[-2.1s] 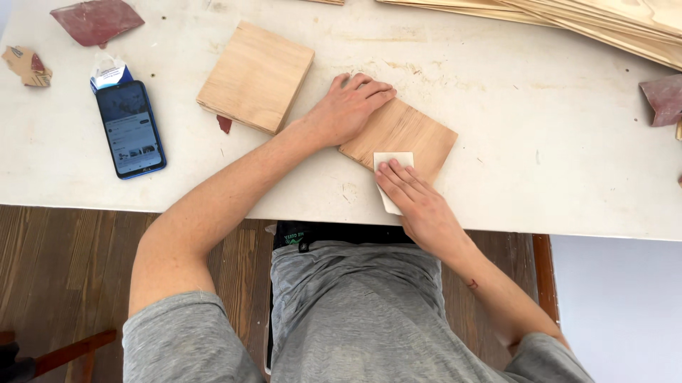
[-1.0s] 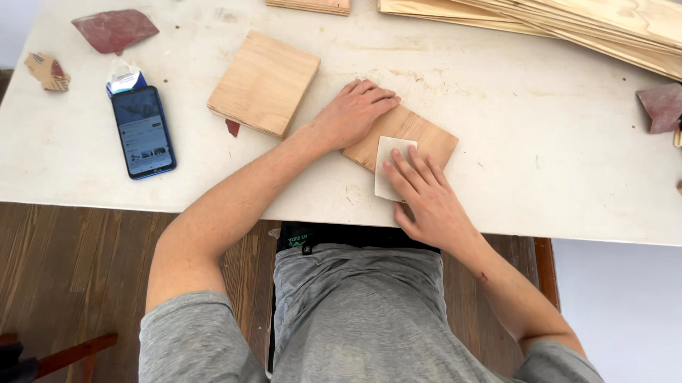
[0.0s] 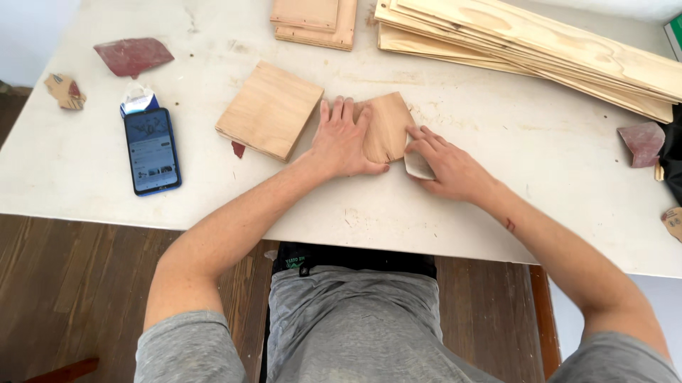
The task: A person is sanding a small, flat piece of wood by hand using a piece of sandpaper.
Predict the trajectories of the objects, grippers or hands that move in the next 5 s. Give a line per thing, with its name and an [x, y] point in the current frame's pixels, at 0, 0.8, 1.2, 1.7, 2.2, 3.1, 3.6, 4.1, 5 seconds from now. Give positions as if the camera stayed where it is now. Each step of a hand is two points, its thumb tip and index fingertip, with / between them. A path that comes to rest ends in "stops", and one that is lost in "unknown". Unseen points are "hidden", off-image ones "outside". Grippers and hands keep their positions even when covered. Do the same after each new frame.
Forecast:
plain plywood square: [373, 130] [376, 108] [383, 95] [380, 87] [372, 83] [321, 63] [308, 38] [311, 82] [282, 106]
white sandpaper piece: [421, 160] [410, 130] [415, 132] [401, 140] [413, 133] [433, 139] stops
left hand: [388, 172]/[368, 108] [393, 151]/[368, 84] [389, 150]/[373, 71] [371, 138]/[372, 62] [367, 133]/[368, 59] [316, 95]/[310, 32] [286, 81]/[300, 44] [321, 92]/[322, 49] [321, 87]/[282, 52]
right hand: [412, 176]/[405, 149] [425, 143]/[395, 110] [419, 143]/[395, 117] [408, 148]/[383, 128] [418, 140]/[391, 114] [450, 158]/[417, 122] [442, 155]/[415, 125] [438, 159]/[416, 127] [433, 157]/[413, 125]

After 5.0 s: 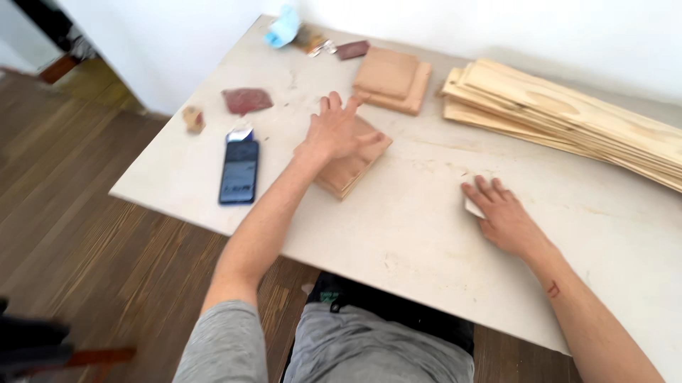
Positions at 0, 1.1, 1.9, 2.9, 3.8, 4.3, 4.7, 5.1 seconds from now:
white sandpaper piece: [477, 202] [480, 206] [516, 184] [452, 208] [450, 188] [429, 207] [425, 207] [431, 204]
plywood square with small holes: [386, 72] [392, 74] [451, 155] [429, 196] [430, 202] [426, 199] stops
left hand: [382, 140]/[356, 110] [411, 99]/[379, 72] [434, 205]/[439, 142] [435, 235]/[431, 174] [418, 238]/[443, 171] [418, 236]/[437, 166] [418, 236]/[434, 169] [436, 237]/[419, 172]
right hand: [482, 220]/[464, 186] [484, 220]/[467, 189] [509, 193]/[505, 161] [435, 223]/[443, 194] [449, 195]/[440, 178] [436, 217]/[426, 195] [432, 224]/[419, 203] [437, 222]/[425, 195]

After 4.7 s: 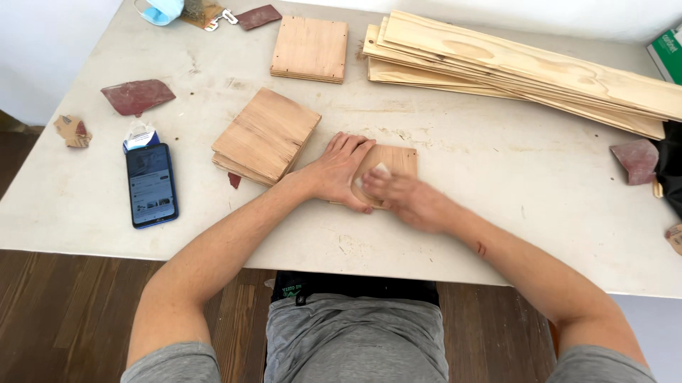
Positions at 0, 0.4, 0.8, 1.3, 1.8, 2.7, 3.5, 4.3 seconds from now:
white sandpaper piece: [375, 182] [380, 177] [382, 185] [387, 190] [396, 183] [382, 192] [380, 189] [381, 180]
left hand: [374, 214]/[376, 140] [392, 211]/[362, 146] [352, 169]/[367, 148] [347, 163]/[372, 154] [360, 160]/[381, 143] [356, 154]/[377, 144] stops
right hand: [385, 198]/[368, 179] [389, 194]/[373, 169] [382, 204]/[363, 182] [390, 212]/[371, 196] [404, 197]/[381, 169] [380, 210]/[364, 184] [375, 213]/[360, 189] [384, 209]/[364, 192]

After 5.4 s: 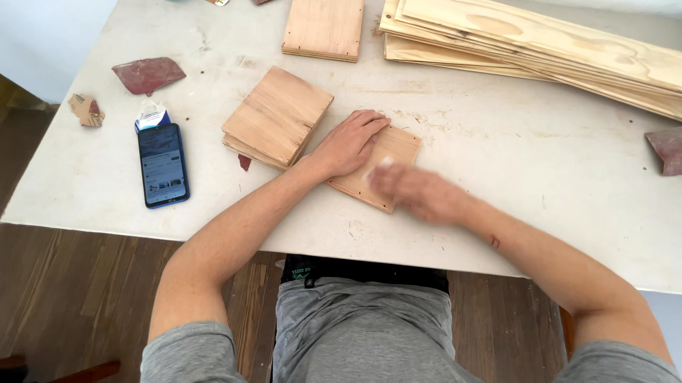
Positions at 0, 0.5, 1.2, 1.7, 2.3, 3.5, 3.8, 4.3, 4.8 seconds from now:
white sandpaper piece: [384, 173] [413, 139] [415, 149] [419, 146] [417, 141] [410, 149] [401, 160] [417, 143] [412, 151]
left hand: [372, 137]/[386, 124] [375, 179]/[389, 131] [384, 209]/[389, 131] [384, 207]/[389, 127] [380, 167]/[389, 126] [376, 159]/[389, 126] [372, 158]/[388, 127] stops
right hand: [394, 199]/[371, 187] [417, 162]/[400, 145] [410, 173]/[393, 157] [409, 170]/[397, 143] [404, 163]/[398, 131] [395, 168]/[392, 136] [384, 182]/[380, 147] [400, 165]/[399, 134] [395, 171]/[394, 142]

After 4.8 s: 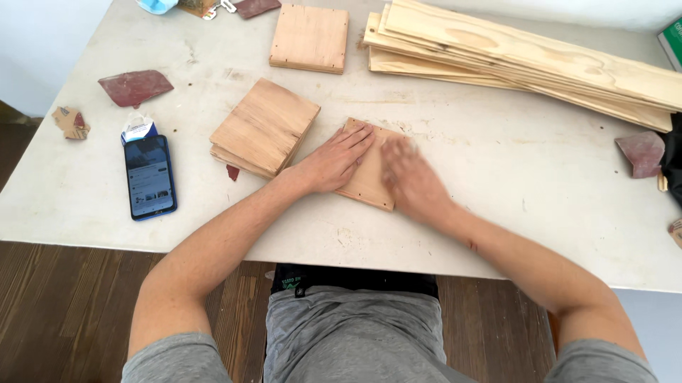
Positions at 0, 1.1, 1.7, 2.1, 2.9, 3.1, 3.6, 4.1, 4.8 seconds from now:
white sandpaper piece: [399, 160] [393, 161] [388, 174] [387, 176] [394, 162] stops
left hand: [359, 162]/[377, 137] [350, 160]/[377, 145] [349, 165]/[382, 152] [359, 165]/[381, 157] [350, 143]/[373, 136] [349, 144]/[373, 136] [350, 145]/[371, 136] [348, 146]/[370, 137] [345, 148]/[369, 137]
right hand: [382, 179]/[381, 151] [386, 182]/[376, 153] [376, 195]/[363, 171] [377, 199]/[356, 178] [383, 184]/[369, 155] [386, 178]/[378, 147] stops

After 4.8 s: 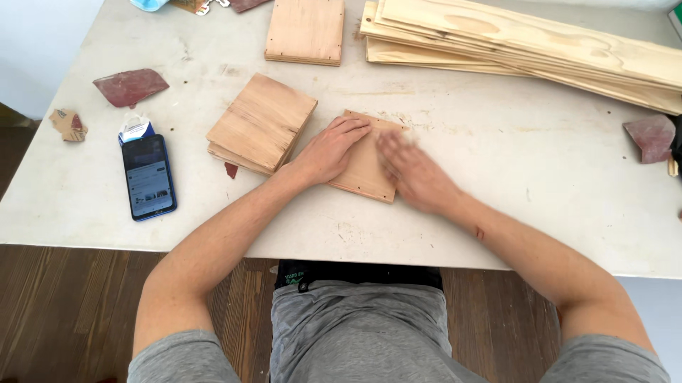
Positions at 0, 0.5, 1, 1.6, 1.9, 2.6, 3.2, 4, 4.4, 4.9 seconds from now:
white sandpaper piece: [394, 152] [401, 147] [387, 162] [401, 144] [405, 138] [403, 142] [394, 149] [400, 130] stops
left hand: [343, 143]/[368, 131] [347, 144]/[370, 133] [367, 157]/[374, 127] stops
right hand: [383, 172]/[374, 143] [389, 172]/[379, 142] [382, 175]/[372, 147] [388, 169]/[382, 139] [391, 161]/[384, 131] [389, 163]/[387, 134] [380, 167]/[382, 137] [386, 151]/[390, 120] stops

